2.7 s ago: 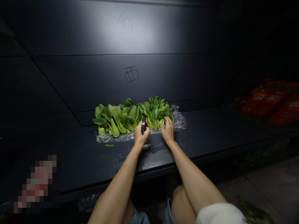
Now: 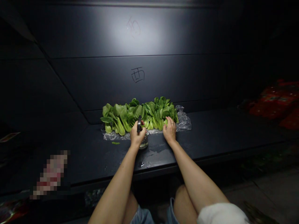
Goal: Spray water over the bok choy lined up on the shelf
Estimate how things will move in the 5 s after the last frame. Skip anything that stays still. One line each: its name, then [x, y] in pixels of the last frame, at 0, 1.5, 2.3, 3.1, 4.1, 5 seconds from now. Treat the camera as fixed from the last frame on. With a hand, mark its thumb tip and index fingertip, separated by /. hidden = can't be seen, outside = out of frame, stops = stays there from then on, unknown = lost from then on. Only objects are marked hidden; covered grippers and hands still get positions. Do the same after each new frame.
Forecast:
clear spray bottle with black nozzle: [142, 134] [137, 135] [132, 136] [126, 136] [116, 138] [106, 141]
left hand: [144, 128]/[144, 123] [139, 128]/[139, 124] [134, 128]/[133, 123] [128, 128]/[127, 124] [118, 129]/[117, 126] [107, 131]/[106, 130]
right hand: [166, 125]/[165, 117] [162, 125]/[161, 117] [159, 124]/[159, 117] [156, 124]/[155, 116] [152, 125]/[151, 117] [150, 126]/[148, 119]

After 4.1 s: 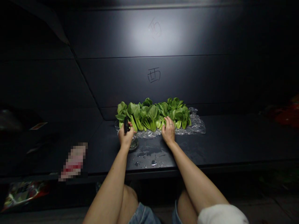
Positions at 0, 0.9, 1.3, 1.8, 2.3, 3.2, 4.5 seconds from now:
clear spray bottle with black nozzle: [130, 135] [121, 137] [120, 138] [125, 137] [132, 137] [142, 137] [149, 135]
left hand: [132, 127]/[131, 124] [122, 128]/[121, 126] [121, 128]/[120, 126] [127, 128]/[126, 125] [134, 128]/[134, 125] [145, 128]/[145, 124] [152, 128]/[151, 125]
right hand: [165, 125]/[164, 117] [162, 126]/[161, 119] [162, 126]/[160, 118] [162, 126]/[161, 118] [164, 126]/[162, 118] [167, 126]/[166, 118] [173, 126]/[171, 118]

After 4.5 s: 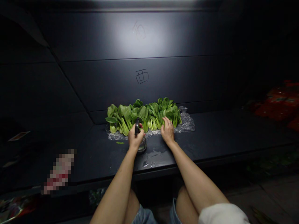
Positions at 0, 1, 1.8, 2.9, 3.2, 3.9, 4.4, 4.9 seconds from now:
clear spray bottle with black nozzle: [140, 137] [146, 137] [149, 138] [151, 137] [152, 137] [153, 136] stops
left hand: [142, 130]/[142, 126] [148, 130]/[149, 127] [152, 130]/[152, 127] [153, 130]/[154, 127] [155, 130]/[156, 127] stops
right hand: [164, 125]/[162, 118] [166, 125]/[164, 118] [166, 125]/[165, 118] [171, 125]/[169, 117] [172, 125]/[171, 118] [173, 125]/[172, 118] [175, 125]/[174, 118] [175, 125]/[174, 118]

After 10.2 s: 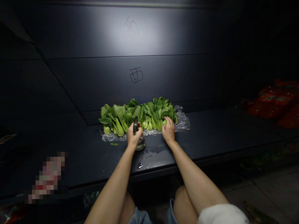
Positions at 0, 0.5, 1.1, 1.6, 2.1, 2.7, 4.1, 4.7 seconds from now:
clear spray bottle with black nozzle: [138, 135] [135, 135] [134, 136] [130, 136] [126, 137] [123, 139] [110, 142] [106, 143]
left hand: [141, 128]/[141, 125] [138, 127]/[137, 124] [135, 127]/[135, 124] [132, 127]/[131, 125] [128, 128]/[128, 126] [125, 130]/[125, 126] [111, 131]/[111, 129] [106, 132]/[106, 130]
right hand: [165, 125]/[164, 117] [162, 125]/[161, 117] [161, 125]/[160, 117] [159, 125]/[157, 117] [155, 125]/[154, 118] [150, 126]/[148, 118] [144, 127]/[143, 119] [143, 128]/[141, 120]

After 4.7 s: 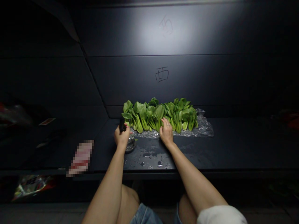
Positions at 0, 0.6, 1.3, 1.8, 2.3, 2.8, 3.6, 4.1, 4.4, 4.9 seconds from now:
clear spray bottle with black nozzle: [127, 137] [124, 137] [132, 138] [139, 138] [143, 138] [146, 138] [154, 137] [158, 138] stops
left hand: [128, 126]/[127, 125] [125, 127]/[124, 125] [135, 129]/[134, 126] [142, 129]/[142, 126] [146, 129]/[146, 126] [151, 130]/[150, 127] [157, 130]/[158, 127] [161, 131]/[161, 127] [162, 130]/[162, 127] [163, 130]/[164, 127]
right hand: [162, 127]/[161, 119] [162, 127]/[160, 119] [163, 127]/[162, 119] [164, 127]/[163, 119] [166, 127]/[164, 119] [168, 126]/[167, 119] [171, 126]/[170, 118] [175, 126]/[173, 118] [176, 126]/[175, 118] [178, 127]/[177, 118]

